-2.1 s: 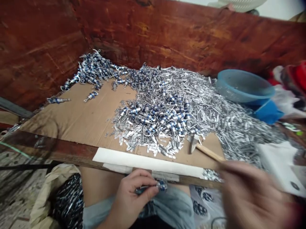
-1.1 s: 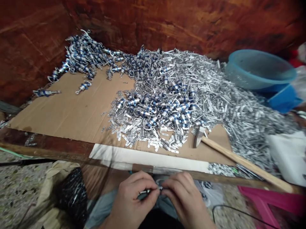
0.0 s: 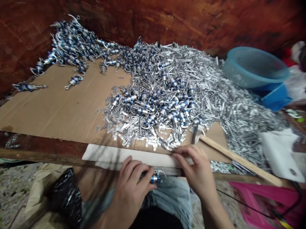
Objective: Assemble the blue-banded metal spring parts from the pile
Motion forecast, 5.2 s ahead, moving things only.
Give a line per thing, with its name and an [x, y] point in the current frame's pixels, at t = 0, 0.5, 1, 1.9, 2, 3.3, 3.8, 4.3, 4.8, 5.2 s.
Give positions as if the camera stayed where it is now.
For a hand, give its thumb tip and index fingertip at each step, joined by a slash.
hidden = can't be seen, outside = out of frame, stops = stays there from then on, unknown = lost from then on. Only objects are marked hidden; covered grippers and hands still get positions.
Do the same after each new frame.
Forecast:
wooden-handled hammer: [231, 156] [231, 156] [231, 156] [202, 145] [201, 145] [242, 166] [225, 160] stops
left hand: [154, 178]/[156, 171] [155, 179]/[154, 178] [154, 179]/[153, 178] [157, 180]/[156, 175] [157, 179]/[156, 176] [153, 181]/[155, 178] [155, 185]/[160, 184] [152, 185]/[157, 183] [150, 182]/[155, 172] [151, 181]/[154, 182]
right hand: [173, 154]/[172, 155] [163, 166]/[160, 169] [158, 171]/[157, 173] [206, 142]/[208, 137] [203, 144]/[207, 137] [202, 143]/[201, 132] [163, 148]/[163, 150] [173, 134]/[171, 129] [161, 172]/[160, 177] [167, 182]/[165, 180]

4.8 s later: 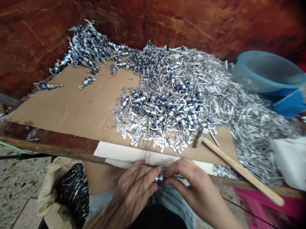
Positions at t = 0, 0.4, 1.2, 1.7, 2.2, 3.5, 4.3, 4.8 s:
wooden-handled hammer: [233, 164] [233, 164] [233, 164] [233, 164] [233, 164] [253, 187] [238, 170] [238, 170]
left hand: [158, 181]/[163, 171] [160, 179]/[163, 180] [161, 184]/[164, 175] [162, 178]/[164, 170] [162, 180]/[162, 177] [162, 180]/[165, 178] [159, 179]/[164, 171] [161, 179]/[163, 181]
right hand: [169, 172]/[169, 176] [174, 182]/[173, 179] [169, 173]/[167, 176] [165, 149]/[163, 153] [167, 162]/[171, 163] [212, 149]/[212, 142] [168, 174]/[165, 176] [175, 181]/[172, 178]

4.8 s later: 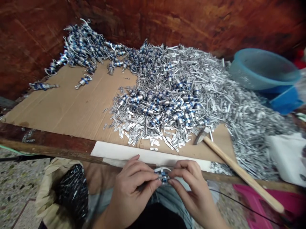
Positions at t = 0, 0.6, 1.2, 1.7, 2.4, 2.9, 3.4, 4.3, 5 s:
wooden-handled hammer: [234, 167] [234, 167] [234, 167] [234, 167] [234, 167] [234, 167] [234, 167] [205, 182] [220, 159]
left hand: [158, 177]/[160, 179] [163, 187]/[164, 178] [162, 180]/[163, 169] [161, 179]/[161, 176] [162, 178]/[161, 176] [162, 179]/[161, 176] [161, 178]/[160, 176] [160, 179]/[163, 166] [160, 179]/[160, 168]
right hand: [172, 179]/[169, 176] [167, 176]/[166, 180] [159, 149]/[157, 152] [166, 166]/[168, 165] [167, 165]/[164, 167] [165, 167]/[164, 171] [165, 168]/[166, 173] [203, 190]/[195, 172] [211, 157]/[211, 144]

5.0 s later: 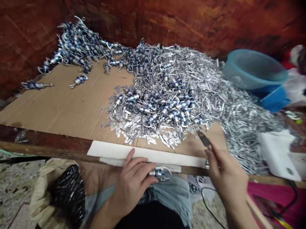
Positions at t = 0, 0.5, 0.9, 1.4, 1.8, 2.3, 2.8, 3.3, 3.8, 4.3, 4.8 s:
wooden-handled hammer: [213, 156] [211, 142] [236, 167] [229, 161] stops
blue-banded metal spring part: hidden hidden hidden [139, 156] [152, 163] [158, 175] [160, 175] [159, 185] [159, 183] [158, 175] [157, 174]
left hand: [156, 177]/[156, 166] [88, 180]/[90, 168] [154, 119]/[155, 113] [136, 157]/[138, 156] [149, 170]/[155, 165] [154, 178]/[159, 176] [156, 179]/[161, 177] [157, 183]/[161, 184] [156, 182]/[158, 185] [155, 176]/[158, 167] [153, 173]/[156, 173]
right hand: [205, 154]/[205, 142] [206, 141]/[208, 134] [203, 148]/[201, 140] [167, 145]/[166, 147] [168, 149]/[166, 152] [169, 188]/[168, 178] [170, 174]/[167, 174] [171, 181]/[166, 184] [170, 183]/[164, 185] [169, 161]/[170, 160] [169, 154]/[166, 158]

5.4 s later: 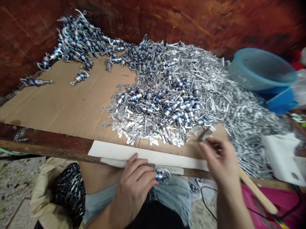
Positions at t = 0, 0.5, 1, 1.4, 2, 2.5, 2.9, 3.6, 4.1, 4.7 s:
wooden-handled hammer: [240, 174] [201, 183] [210, 165] [239, 167] stops
blue-banded metal spring part: [159, 176] [158, 177] [159, 176] [162, 179] [163, 180] [165, 181] [165, 179] [165, 182] [161, 186] [159, 177]
left hand: [157, 176]/[159, 176] [155, 176]/[158, 176] [156, 177]/[160, 176] [156, 181]/[165, 181] [160, 183]/[166, 173] [163, 184]/[167, 181] [162, 184]/[165, 176] [158, 179]/[163, 181] [159, 184]/[164, 190] [158, 177]/[161, 170]
right hand: [196, 144]/[203, 143] [194, 184]/[184, 170] [201, 162]/[197, 153] [195, 146]/[193, 143] [172, 185]/[173, 191] [171, 184]/[170, 183] [178, 178]/[177, 183] [175, 182]/[172, 182] [173, 185]/[167, 185] [164, 167]/[165, 167]

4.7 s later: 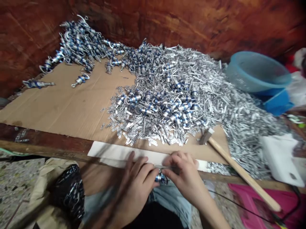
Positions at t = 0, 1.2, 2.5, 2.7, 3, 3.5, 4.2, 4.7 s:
wooden-handled hammer: [236, 167] [236, 167] [184, 182] [179, 180] [201, 188] [181, 185] [241, 170] [238, 167]
left hand: [158, 177]/[161, 170] [160, 179]/[158, 177] [158, 177]/[161, 172] [159, 178]/[160, 173] [159, 179]/[157, 176] [160, 178]/[158, 175] [160, 178]/[160, 175] [161, 179]/[162, 174]
right hand: [164, 167]/[165, 167] [168, 160]/[167, 163] [183, 187]/[175, 174] [177, 183]/[171, 170] [189, 189]/[181, 169] [184, 189]/[174, 173] [210, 145]/[211, 138] [172, 147]/[171, 149]

